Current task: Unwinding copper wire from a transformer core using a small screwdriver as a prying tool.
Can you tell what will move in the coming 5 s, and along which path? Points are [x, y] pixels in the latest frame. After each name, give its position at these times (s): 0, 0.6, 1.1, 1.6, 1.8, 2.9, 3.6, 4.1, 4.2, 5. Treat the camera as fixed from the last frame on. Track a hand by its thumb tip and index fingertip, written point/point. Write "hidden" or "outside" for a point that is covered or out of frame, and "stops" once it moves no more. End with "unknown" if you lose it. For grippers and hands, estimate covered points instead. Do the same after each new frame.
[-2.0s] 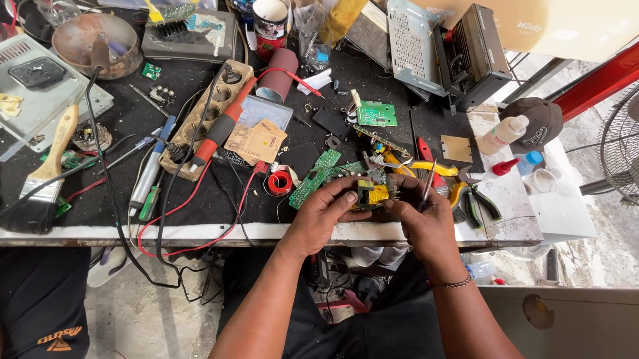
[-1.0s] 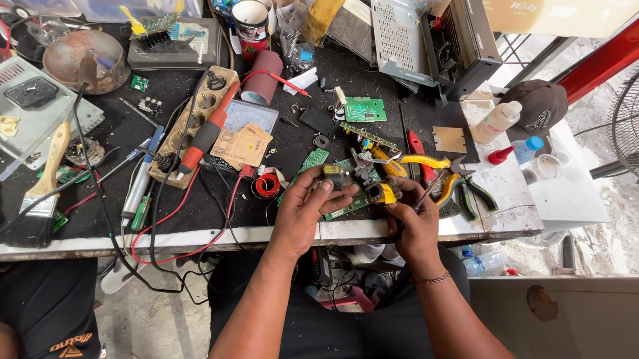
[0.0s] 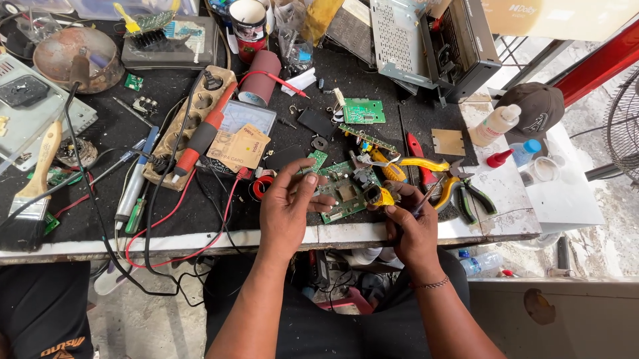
transformer bobbin with yellow-wrapped coil: [378, 196] [379, 195] [377, 195] [378, 196] [378, 195] [374, 198] [388, 207] [381, 207] [381, 206] [357, 208]
small screwdriver with translucent purple handle: [421, 201] [421, 203] [421, 203] [421, 203] [422, 202] [419, 205] [430, 211] [425, 212] [424, 211] [412, 212]
dark ferrite E-core half with yellow tape: [309, 179] [308, 128] [320, 126] [317, 117] [316, 116] [391, 132] stops
dark ferrite E-core half with yellow tape: [364, 177] [364, 177] [364, 177] [364, 177] [364, 177] [364, 177] [359, 169] [399, 124] stops
strip of yellow insulating tape: [384, 197] [384, 195] [383, 196] [383, 197] [383, 196] [380, 199] [394, 207] [386, 207] [386, 206] [358, 208]
left hand: [310, 180]/[312, 160] [301, 137]/[310, 117] [308, 138]/[317, 122] [303, 121]/[307, 111] [306, 123]/[310, 113] [379, 120]/[388, 117] [351, 166]/[359, 160] [390, 120]/[389, 101] [380, 123]/[381, 107] [353, 220]/[347, 192]
right hand: [389, 211]/[389, 188] [386, 209]/[388, 187] [386, 209]/[387, 190] [388, 211]/[388, 190] [388, 211]/[388, 190] [384, 212]/[386, 193] [398, 216]/[396, 195] [392, 217]/[392, 197] [390, 217]/[390, 197] [368, 218]/[381, 184]

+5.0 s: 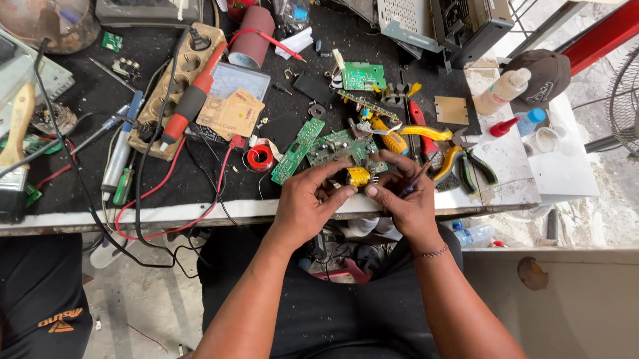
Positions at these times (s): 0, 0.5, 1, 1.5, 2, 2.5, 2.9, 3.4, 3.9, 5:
transformer bobbin with yellow-wrapped coil: [357, 177] [348, 182] [336, 179] [345, 182] [327, 176] [327, 177] [329, 171] [324, 174] [334, 173] [318, 177]
small screwdriver with translucent purple handle: [413, 181] [382, 182] [382, 186] [391, 170] [388, 178] [402, 168] [413, 167] [370, 177] [392, 172] [395, 202]
strip of yellow insulating tape: [358, 177] [347, 183] [338, 180] [350, 175] [338, 175] [347, 169] [353, 165] [348, 184] [363, 168] [361, 227]
left hand: [353, 189]/[347, 160] [346, 192]/[344, 164] [350, 193]/[340, 167] [350, 191]/[349, 165] [342, 188]/[337, 159] [339, 184]/[343, 158] [330, 176]/[336, 142] [339, 185]/[333, 155] [340, 182]/[340, 156] [306, 174]/[325, 154]
right hand: [368, 187]/[382, 152] [352, 179]/[352, 176] [351, 177]/[349, 176] [366, 165]/[362, 175] [352, 176]/[348, 176] [367, 160]/[361, 160] [375, 161]/[370, 162] [338, 178]/[334, 171] [360, 165]/[360, 168] [368, 223]/[369, 213]

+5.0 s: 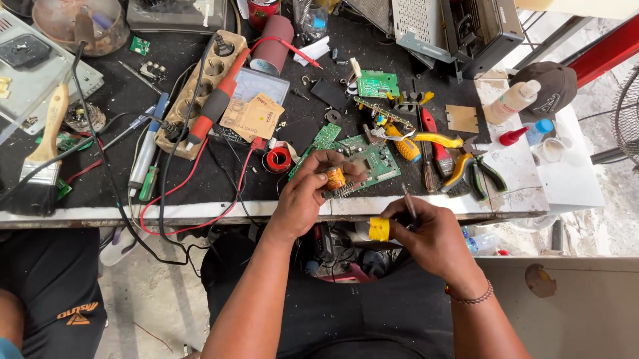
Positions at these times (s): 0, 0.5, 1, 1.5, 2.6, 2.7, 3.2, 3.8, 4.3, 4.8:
transformer bobbin with yellow-wrapped coil: [336, 179] [344, 189] [369, 203] [359, 199] [360, 204] [360, 204] [366, 211] [366, 221] [360, 220] [375, 232]
small screwdriver with translucent purple handle: [410, 206] [421, 214] [427, 218] [411, 219] [396, 228] [396, 227] [397, 225] [406, 233] [454, 239] [449, 238]
strip of yellow insulating tape: [378, 229] [355, 259] hidden hidden hidden hidden hidden hidden hidden hidden
left hand: [326, 177]/[344, 158] [334, 189]/[350, 165] [360, 210]/[374, 172] [346, 201]/[366, 183] [349, 213]/[362, 186] [349, 214]/[362, 185] [351, 215]/[367, 193] [365, 232]/[373, 200] [359, 231]/[365, 199] [378, 248]/[385, 211]
right hand: [383, 225]/[384, 216] [373, 222]/[375, 200] [376, 229]/[389, 204] [420, 225]/[400, 212] [404, 238]/[390, 211] [402, 241]/[393, 212] [399, 237]/[396, 213] [394, 239]/[395, 217] [406, 240]/[400, 225] [402, 238]/[402, 233]

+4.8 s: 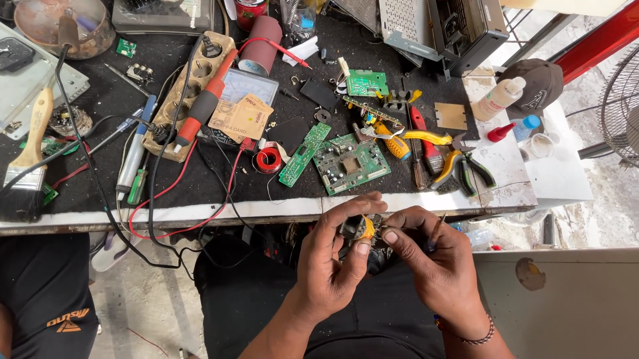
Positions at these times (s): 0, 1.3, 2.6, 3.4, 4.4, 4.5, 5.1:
transformer bobbin with yellow-wrapped coil: [362, 228] [337, 210] [341, 213] [354, 230] [361, 238] [364, 239] [368, 240]
small screwdriver with translucent purple handle: [435, 233] [375, 233] [373, 226] [424, 238] [415, 231] [413, 231] [420, 222]
left hand: [363, 243]/[371, 207] [325, 214]/[340, 190] [340, 230]/[344, 192] [362, 251]/[363, 206] [367, 257]/[372, 201] [371, 259]/[376, 199] [376, 262]/[377, 200]
right hand: [390, 234]/[390, 229] [384, 244]/[366, 229] [376, 234]/[368, 247] [373, 247]/[377, 242] [377, 245]/[377, 248] [378, 246]/[383, 252] [383, 244]/[392, 251]

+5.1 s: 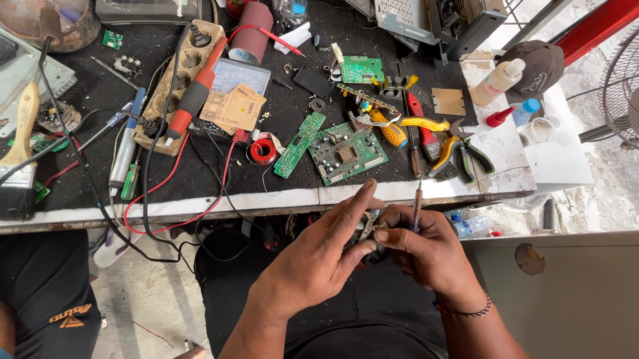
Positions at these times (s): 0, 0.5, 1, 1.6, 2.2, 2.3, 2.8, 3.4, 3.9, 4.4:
transformer bobbin with yellow-wrapped coil: [363, 229] [357, 214] [362, 216] [333, 202] [338, 210] [338, 210] [338, 210] [343, 213] [347, 219] [334, 212]
small screwdriver with translucent purple handle: [416, 210] [431, 214] [427, 217] [394, 215] [373, 223] [372, 223] [367, 225] [368, 219] [368, 214] [375, 214]
left hand: [371, 251]/[371, 189] [367, 231]/[344, 162] [378, 237]/[368, 184] [350, 220]/[339, 179] [358, 225]/[349, 187] [359, 223]/[350, 186] [355, 220]/[347, 194] [356, 220]/[350, 196] [348, 222]/[357, 199] [344, 214]/[341, 197]
right hand: [380, 234]/[388, 241] [382, 223]/[392, 235] [388, 214]/[387, 221] [395, 228]/[370, 223] [376, 240]/[362, 212] [374, 240]/[362, 212] [369, 242]/[358, 216] [373, 230]/[350, 216] [372, 227]/[359, 192] [375, 225]/[362, 180]

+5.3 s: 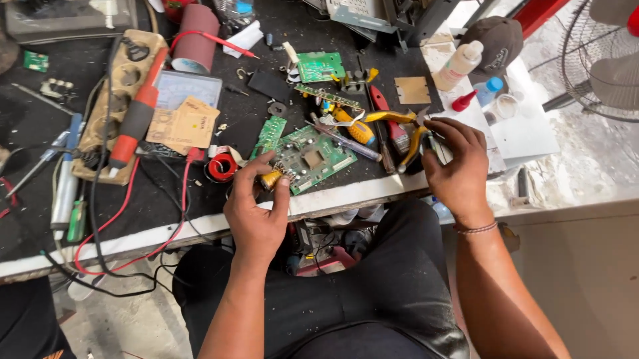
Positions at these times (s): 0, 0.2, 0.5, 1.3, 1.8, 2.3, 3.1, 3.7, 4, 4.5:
cutting pliers with green and black handles: [431, 145] [439, 143] [439, 138] [442, 120] [300, 170] [295, 171] [294, 169] [301, 165] [305, 162] [308, 164]
left hand: [284, 179]/[270, 170] [284, 178]/[269, 170] [284, 178]/[268, 167] [283, 178]/[270, 158] [280, 179]/[267, 161] [281, 181]/[271, 164] [280, 182]/[265, 168] [277, 181]/[274, 177] [280, 177]/[277, 174] [262, 164]/[263, 163]
right hand: [429, 150]/[428, 123] [449, 142]/[444, 121] [432, 147]/[438, 130] [445, 128]/[438, 128] [300, 186]/[304, 151] [295, 185]/[301, 154] [288, 187]/[291, 159] [290, 177]/[295, 163] [293, 171]/[298, 160] [299, 178]/[309, 159]

